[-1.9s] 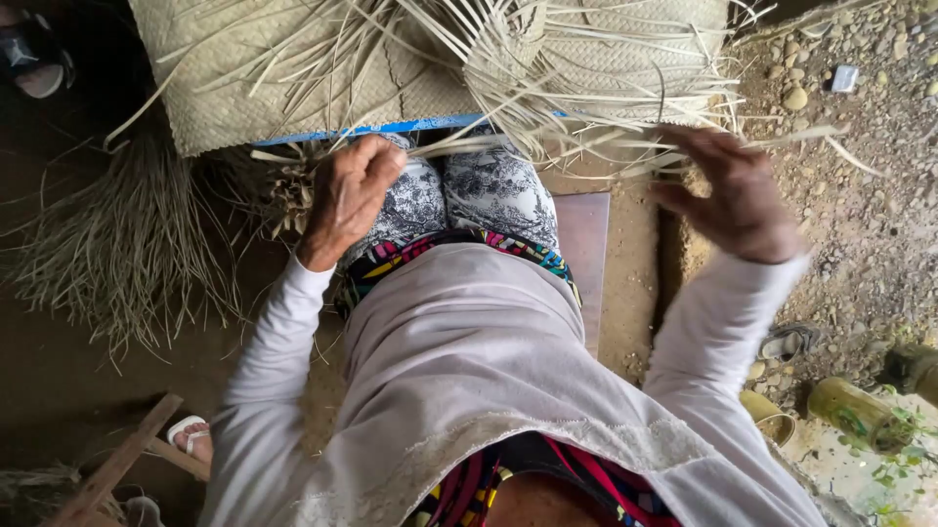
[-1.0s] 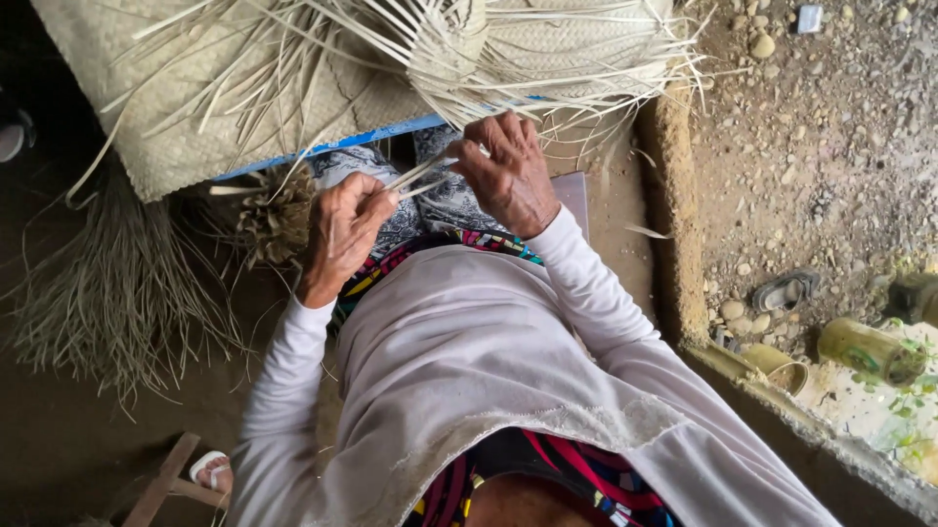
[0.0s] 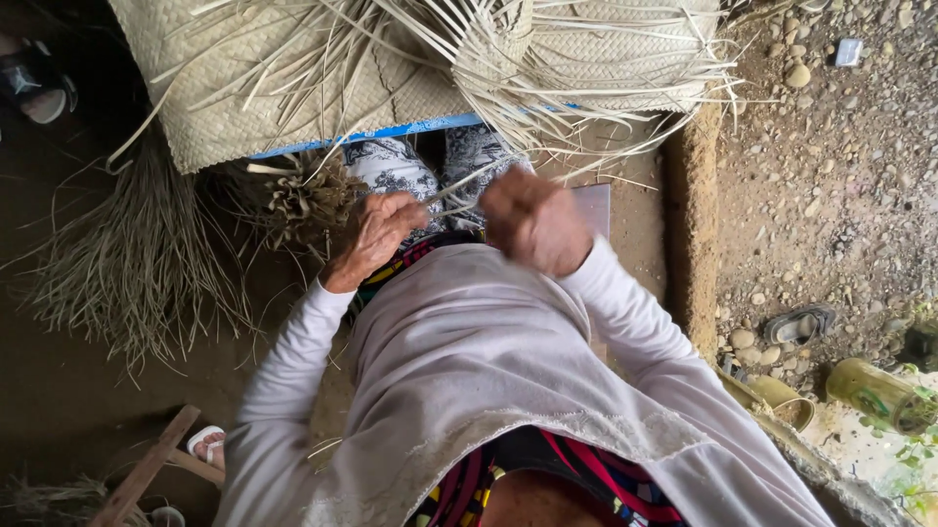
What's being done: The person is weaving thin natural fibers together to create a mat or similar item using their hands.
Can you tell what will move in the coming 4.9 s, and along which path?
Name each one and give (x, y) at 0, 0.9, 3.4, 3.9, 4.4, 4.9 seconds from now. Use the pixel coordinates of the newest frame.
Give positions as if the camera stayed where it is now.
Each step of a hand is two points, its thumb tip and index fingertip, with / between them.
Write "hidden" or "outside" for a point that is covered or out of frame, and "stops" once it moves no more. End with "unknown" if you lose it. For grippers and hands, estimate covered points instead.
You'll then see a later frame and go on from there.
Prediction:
small bunch of straw strips: (457, 186) (450, 224) (445, 207) stops
single long straw strip: hidden hidden (359, 133) (325, 75) (343, 4) (473, 66)
left hand: (423, 206)/(420, 227) (447, 232)/(449, 234) (192, 280)/(217, 311) unknown
right hand: (486, 207)/(504, 235) (446, 223)/(450, 220) (496, 38)/(481, 68) outside outside/(632, 2) (475, 61)/(489, 67)

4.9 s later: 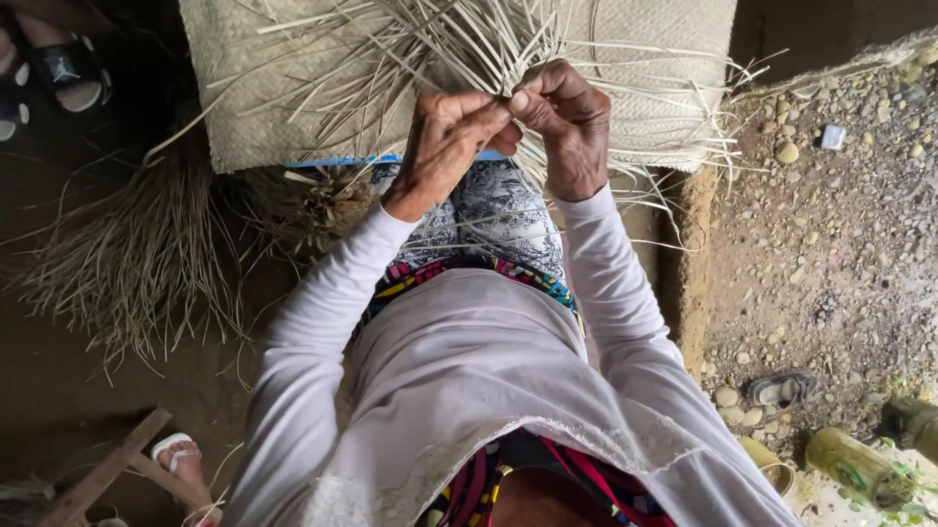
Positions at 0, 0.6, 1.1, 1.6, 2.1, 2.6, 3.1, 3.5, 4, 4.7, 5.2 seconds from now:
partly woven straw piece with loose ends: (525, 81) (525, 81) (525, 81) (525, 81) (525, 81) (525, 81) (516, 97) (513, 97) (514, 96) (505, 105) (500, 104)
single long straw strip: (509, 100) (493, 108) (535, 83) (563, 61) (514, 83) (496, 85) (497, 83) (492, 87) (520, 75) (490, 88) hidden
left hand: (511, 106)/(524, 105) (405, 113)/(401, 147) (188, 80)/(205, 90) (488, 71)/(477, 34) (495, 98)/(488, 108) (466, 103)/(467, 117) (481, 102)/(478, 105) (479, 111)/(473, 105) (471, 106)/(472, 118) (467, 108)/(472, 115) (456, 107)/(472, 119)
right hand: (512, 96)/(523, 102) (594, 70)/(596, 72) (868, 99)/(865, 101) (566, 76)/(565, 88) (535, 60)/(543, 61) (509, 61)/(522, 54) (509, 59)/(517, 55) (507, 61)/(516, 56) (642, 18)/(641, 21) (518, 108)/(504, 84) (533, 95)/(535, 96)

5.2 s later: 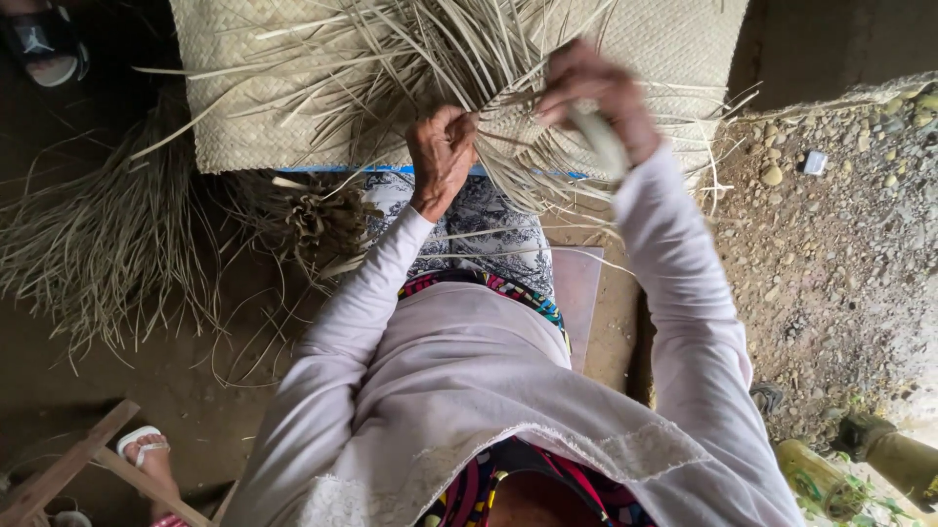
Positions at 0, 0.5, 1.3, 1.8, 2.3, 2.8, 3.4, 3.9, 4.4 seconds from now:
left hand: (460, 114)/(477, 127) (476, 112)/(473, 132) (481, 125)/(473, 140) (475, 120)/(476, 129) (473, 127)/(476, 123) (483, 128)/(485, 123) (487, 120)/(489, 135) (492, 121)/(492, 128) (490, 132)/(471, 120)
right hand: (544, 112)/(546, 113) (554, 104)/(567, 86) (535, 144)/(522, 96) (494, 105)/(488, 99) (537, 117)/(502, 114) (494, 93)/(488, 90) (559, 156)/(526, 117) (495, 106)/(501, 100) (496, 74)/(495, 89)

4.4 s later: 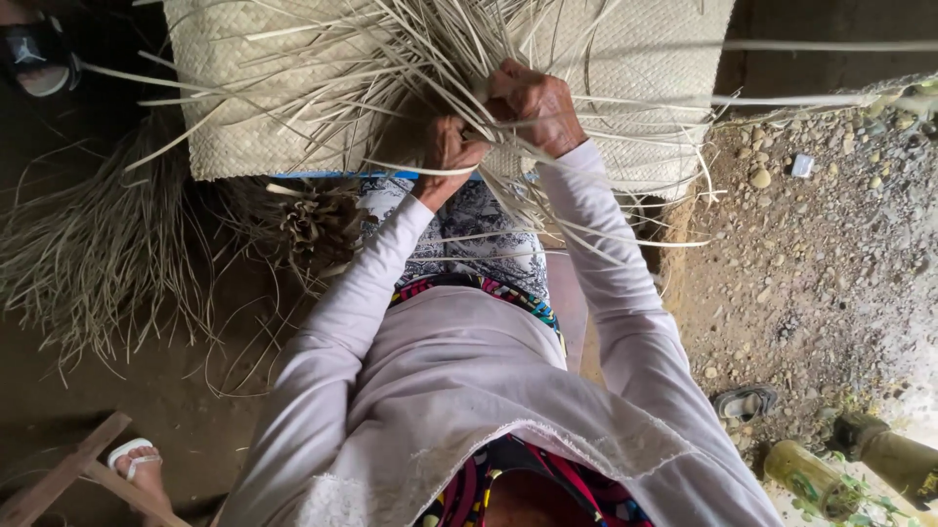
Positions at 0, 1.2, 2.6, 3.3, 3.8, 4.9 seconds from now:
partly woven straw piece with loose ends: (506, 146) (508, 148) (496, 132) (536, 142) (566, 136) (566, 136)
small bunch of straw strips: (466, 237) (466, 237) (466, 237) (466, 237) (466, 237) (433, 254)
left hand: (481, 140)/(462, 128) (473, 133)/(470, 145) (469, 138)/(464, 109) unknown
right hand: (485, 84)/(485, 98) (539, 110)/(516, 87) (451, 166)/(468, 127) (581, 135)/(587, 147) (689, 165)/(773, 172) (463, 243)/(458, 246)

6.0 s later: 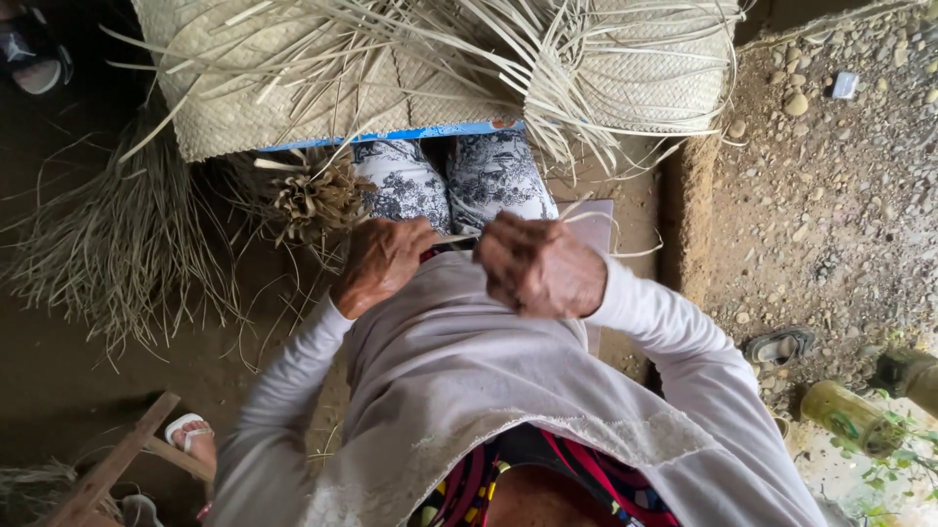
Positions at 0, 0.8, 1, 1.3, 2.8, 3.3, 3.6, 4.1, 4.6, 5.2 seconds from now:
small bunch of straw strips: (454, 239) (455, 239) (451, 243) (440, 251) stops
single long straw strip: hidden hidden hidden hidden (453, 117) (409, 122) (425, 129) (442, 94) (493, 146) (439, 105)
left hand: (415, 236)/(413, 253) (414, 238)/(407, 253) (433, 238)/(427, 251) (366, 257)/(359, 271) (193, 190)/(200, 217) unknown
right hand: (483, 276)/(490, 271) (510, 196)/(519, 203) (464, 272)/(480, 278) (568, 197)/(567, 195) (640, 67)/(629, 96) (742, 83)/(727, 109) (843, 78)/(827, 100) (547, 99)/(551, 106) (543, 80)/(543, 104) (726, 84)/(737, 77)

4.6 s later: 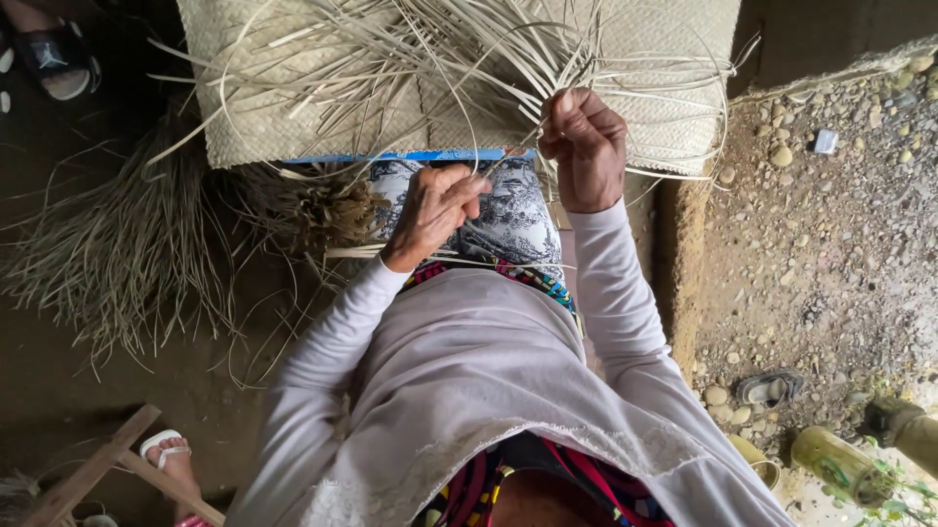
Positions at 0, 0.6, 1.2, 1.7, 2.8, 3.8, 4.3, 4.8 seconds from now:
partly woven straw piece with loose ends: (564, 88) (564, 88) (564, 88) (564, 88) (564, 88) (564, 88) (570, 106) (520, 105)
single long straw strip: (506, 158) (459, 119) (480, 153) (515, 137) (494, 130) (503, 144) (543, 103) (490, 80)
left hand: (482, 179)/(489, 199) (257, 109)/(255, 131) (440, 153)/(456, 135) (489, 179)/(498, 163) (88, 62)/(116, 104) (403, 146)/(403, 153) (545, 120)/(515, 145) (479, 94)/(460, 121)
right hand: (555, 100)/(555, 122) (720, 111)/(730, 105) (550, 148)/(544, 150) (526, 159)/(514, 170) outside (600, 132)/(603, 142) (569, 68)/(579, 81) (517, 51)/(515, 60)

